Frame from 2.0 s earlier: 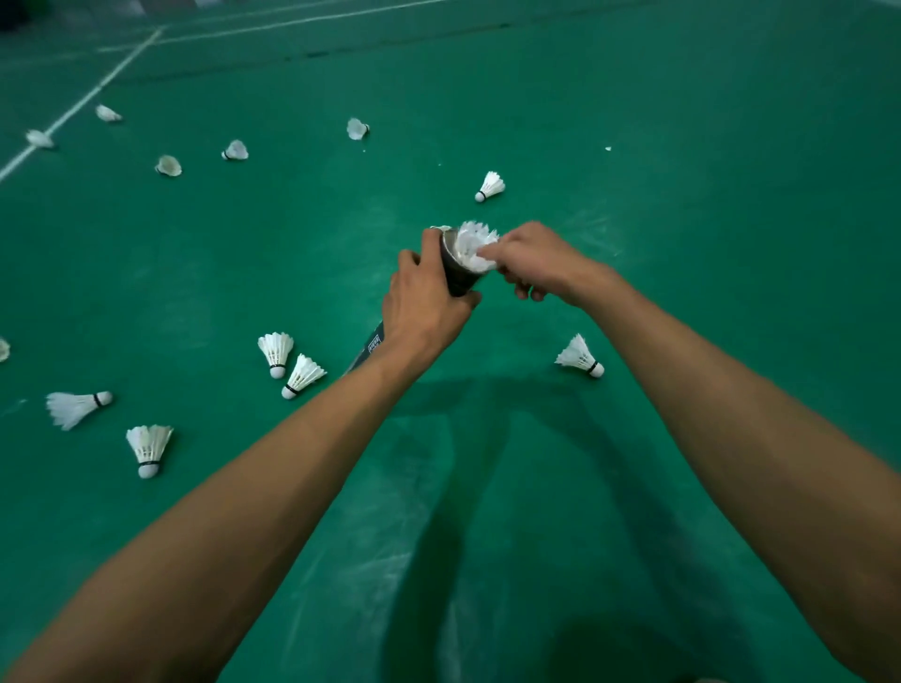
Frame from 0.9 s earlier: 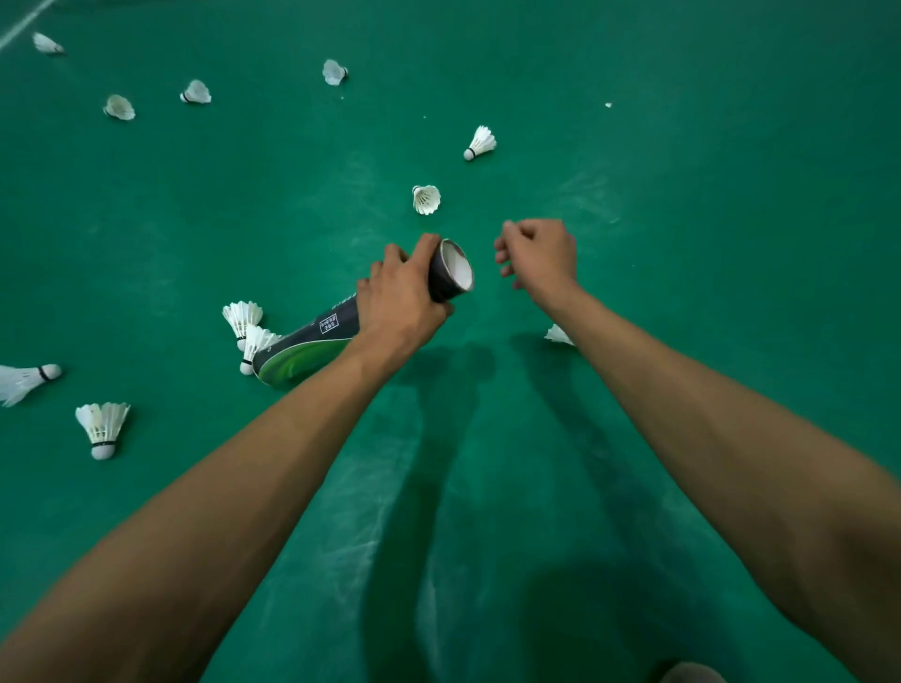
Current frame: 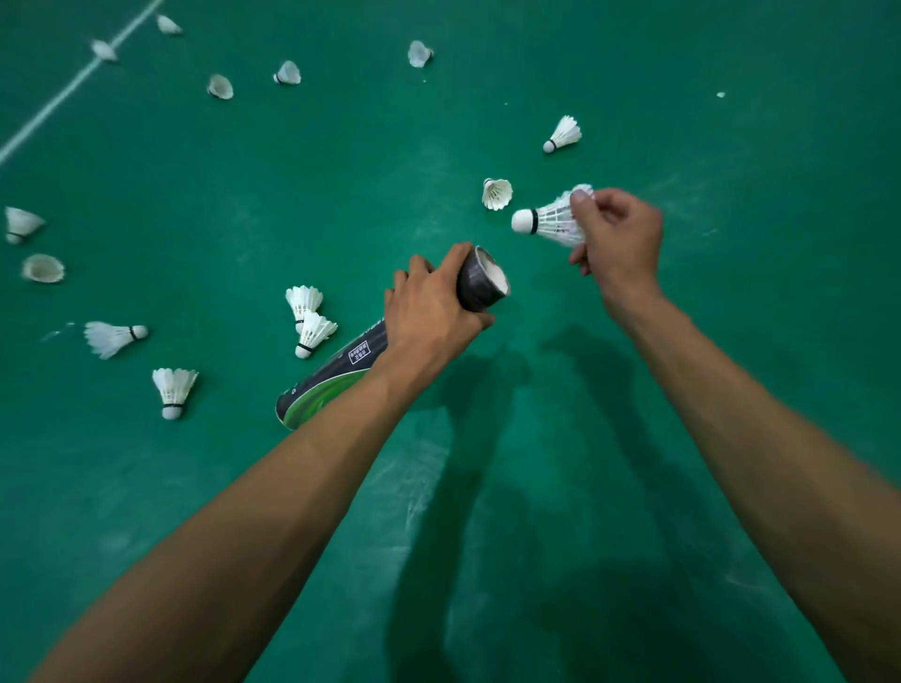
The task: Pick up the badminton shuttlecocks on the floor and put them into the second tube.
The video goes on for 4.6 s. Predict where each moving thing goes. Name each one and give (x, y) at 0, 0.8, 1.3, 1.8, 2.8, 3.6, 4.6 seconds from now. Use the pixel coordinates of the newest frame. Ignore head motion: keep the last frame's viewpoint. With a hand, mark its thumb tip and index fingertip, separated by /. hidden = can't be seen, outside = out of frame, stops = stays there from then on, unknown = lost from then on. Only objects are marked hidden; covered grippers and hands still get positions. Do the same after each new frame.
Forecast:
black and green shuttlecock tube: (386, 342) (363, 302) (385, 307) (351, 271) (293, 294) (279, 139) (293, 171)
white feather shuttlecock: (553, 218) (408, 219) hidden hidden hidden hidden hidden
white feather shuttlecock: (482, 280) (482, 280) (482, 280) (482, 280) (475, 284) (280, 94) hidden
left hand: (494, 317)/(465, 252) (458, 291)/(421, 215) (495, 285)/(484, 205) (447, 240)/(423, 154) (387, 266)/(357, 199) (327, 161)/(250, 75) (384, 142)/(350, 57)
right hand: (576, 197)/(575, 217) (439, 213)/(447, 227) (458, 202)/(468, 260) (400, 110)/(425, 196) (473, 282)/(482, 272) (283, 92)/(286, 139) (367, 52)/(358, 106)

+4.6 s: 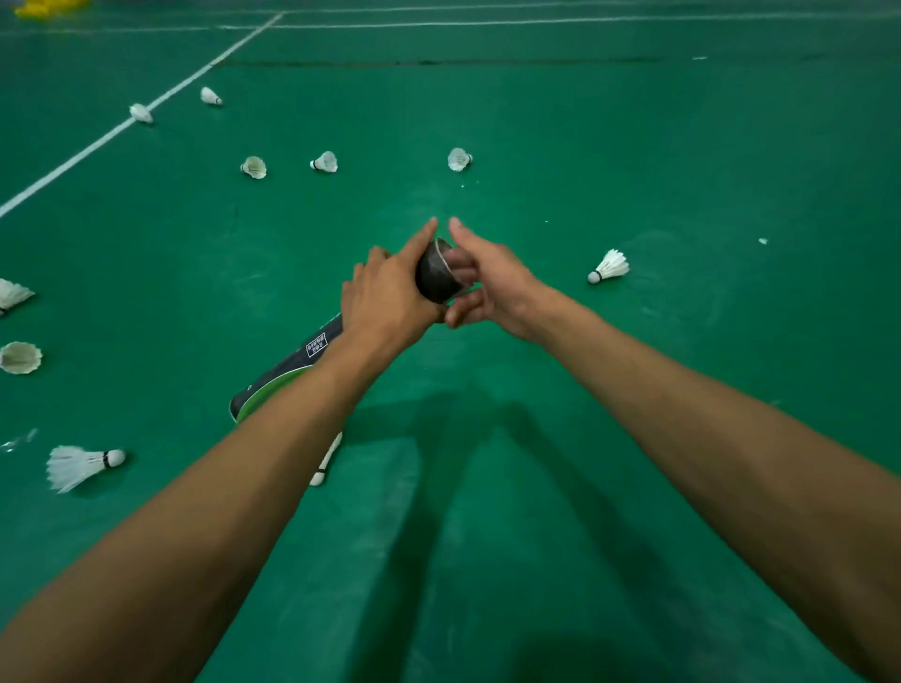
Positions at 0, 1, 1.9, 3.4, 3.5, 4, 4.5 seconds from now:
black and green shuttlecock tube: (345, 335) (405, 328) (418, 290) (432, 269) (431, 270) (499, 259) (532, 257)
white feather shuttlecock: (540, 322) (540, 322) (511, 225) hidden hidden hidden hidden
left hand: (454, 311)/(428, 220) (485, 334)/(483, 265) (508, 285)/(495, 203) (517, 252)/(503, 184) (509, 251)/(499, 186) (579, 257)/(582, 199) (598, 267)/(606, 215)
right hand: (453, 225)/(430, 270) (517, 339)/(519, 318) (522, 252)/(511, 254) (477, 194)/(493, 241) (468, 199)/(472, 236) (631, 215)/(616, 218) (612, 274)/(610, 274)

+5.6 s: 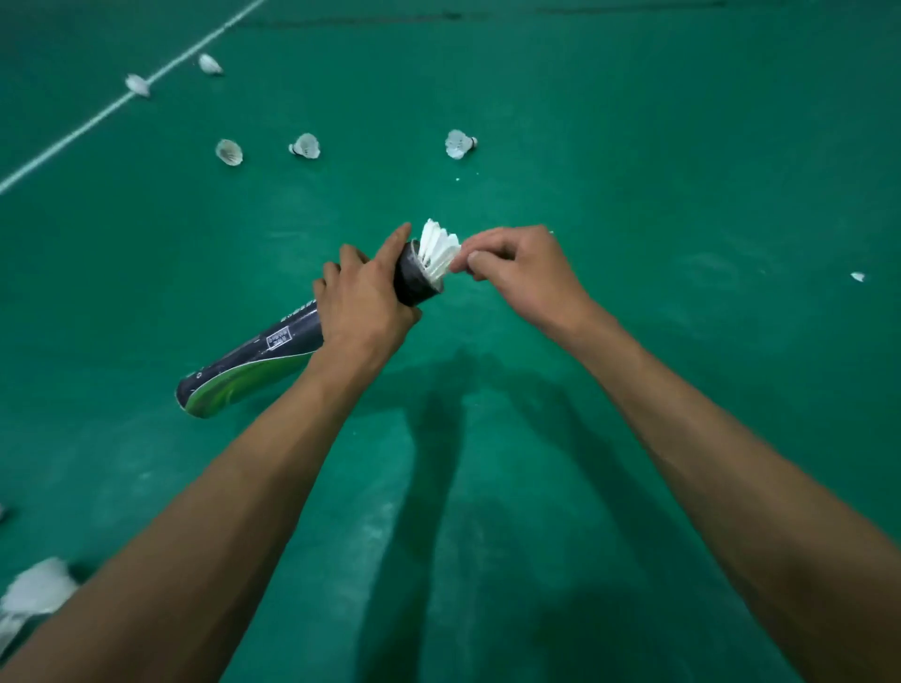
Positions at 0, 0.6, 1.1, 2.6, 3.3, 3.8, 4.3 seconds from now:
black and green shuttlecock tube: (310, 332) outside outside outside outside outside outside
white feather shuttlecock: (35, 591) (35, 591) (35, 591) (35, 591) (128, 591) outside outside
left hand: (417, 310)/(398, 223) (44, 413)/outside outside outside outside outside outside
right hand: (469, 264)/(449, 270) outside outside outside (166, 558)/(175, 538) outside outside

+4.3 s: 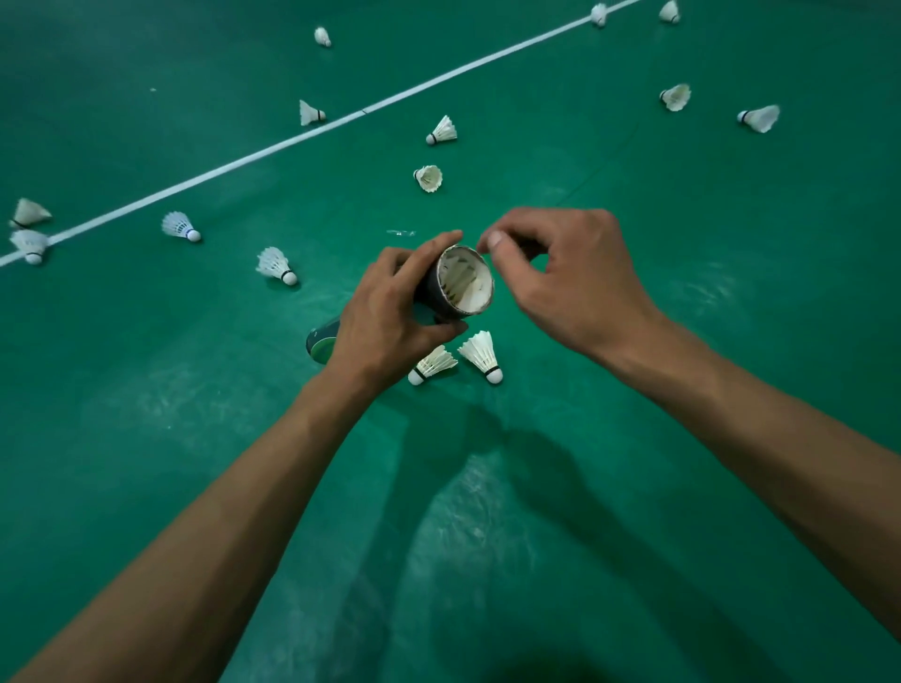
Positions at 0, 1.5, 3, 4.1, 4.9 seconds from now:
black and green shuttlecock tube: (394, 313) (312, 369) (317, 344) (349, 331) (361, 336)
white feather shuttlecock: (432, 365) (432, 365) (411, 277) hidden hidden
left hand: (459, 329)/(450, 234) (409, 349)/(401, 271) (407, 329)/(390, 249) (468, 339)/(461, 253) (468, 358)/(474, 266)
right hand: (493, 234)/(482, 252) (459, 310)/(453, 311) (440, 313)/(415, 305) (444, 339)/(439, 335) (463, 367)/(429, 348)

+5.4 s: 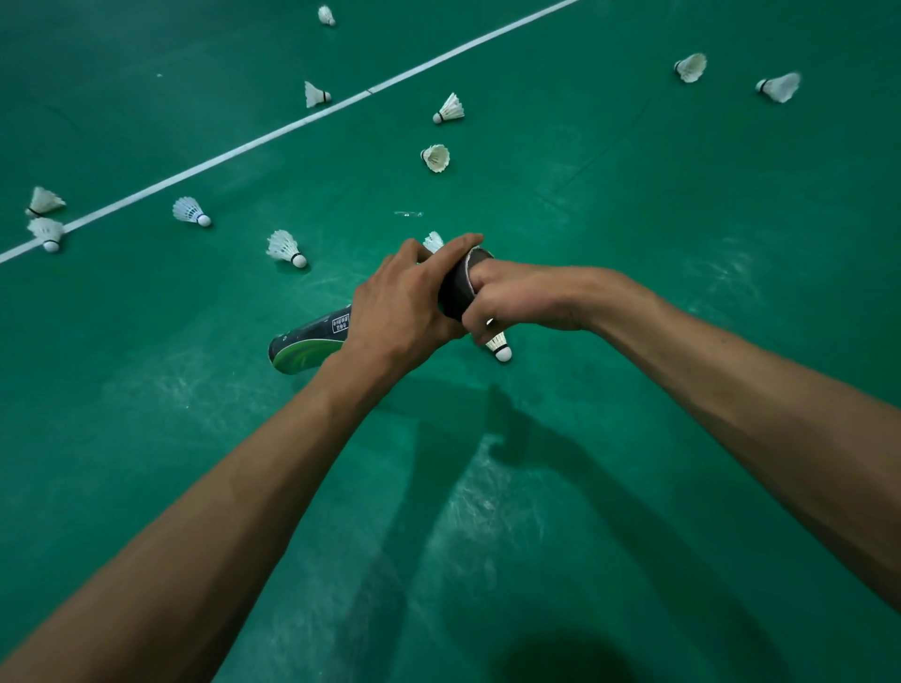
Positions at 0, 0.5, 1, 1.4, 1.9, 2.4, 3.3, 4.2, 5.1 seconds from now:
black and green shuttlecock tube: (374, 320) (374, 328) (327, 337) (322, 331) (320, 318) (355, 294) (257, 302) (258, 290) (193, 167)
white feather shuttlecock: (497, 344) (497, 344) (497, 344) (493, 358) (394, 262) hidden hidden hidden hidden
white shuttlecock with ragged feathers: (434, 242) (434, 242) (434, 242) (434, 242) (434, 242) (434, 242) (434, 242) (434, 242) (289, 154)
left hand: (476, 329)/(474, 236) (468, 339)/(473, 250) (407, 338)/(406, 267) (398, 340)/(399, 277) (400, 321)/(398, 252) (430, 296)/(436, 233) (334, 279)/(321, 217) (327, 276)/(311, 214) (242, 199)/(191, 126)
right hand: (475, 332)/(462, 318) (467, 347)/(435, 332) (474, 304)/(464, 284) (504, 340)/(496, 331) (434, 268)/(436, 269) (470, 307)/(431, 293) (402, 259)/(383, 243) (420, 270)/(409, 257) (308, 159)/(300, 158)

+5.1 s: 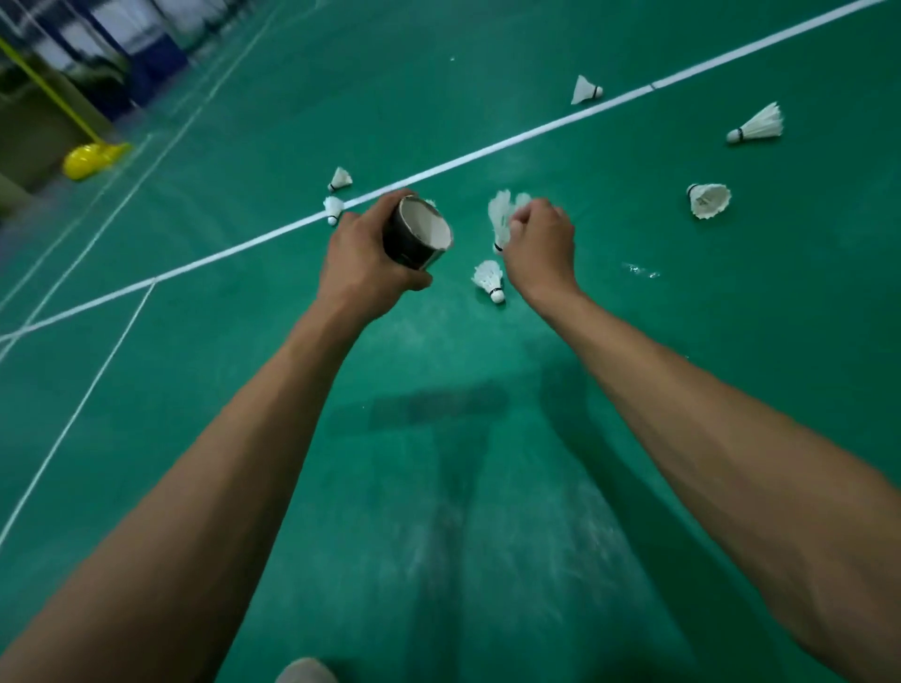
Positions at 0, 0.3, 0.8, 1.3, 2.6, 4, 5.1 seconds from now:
black and green shuttlecock tube: (401, 246) (339, 300) (382, 270) (390, 268) (346, 271) (333, 285) (290, 268)
white shuttlecock with ragged feathers: (507, 218) (445, 157) (429, 198) (443, 216) hidden hidden hidden
white feather shuttlecock: (489, 280) (489, 280) (489, 280) (489, 280) (489, 280) (474, 275) (326, 204)
left hand: (435, 286)/(413, 201) (412, 291)/(384, 212) (450, 265)/(429, 187) (448, 269)/(439, 190) (402, 267)/(389, 205) (387, 282)/(375, 228) (345, 246)/(316, 195)
right hand: (524, 230)/(517, 225) (468, 156)/(463, 160) (444, 211)/(435, 217) (448, 242)/(422, 243) (422, 250)/(390, 262) (488, 284)/(483, 266) (340, 168)/(344, 210)

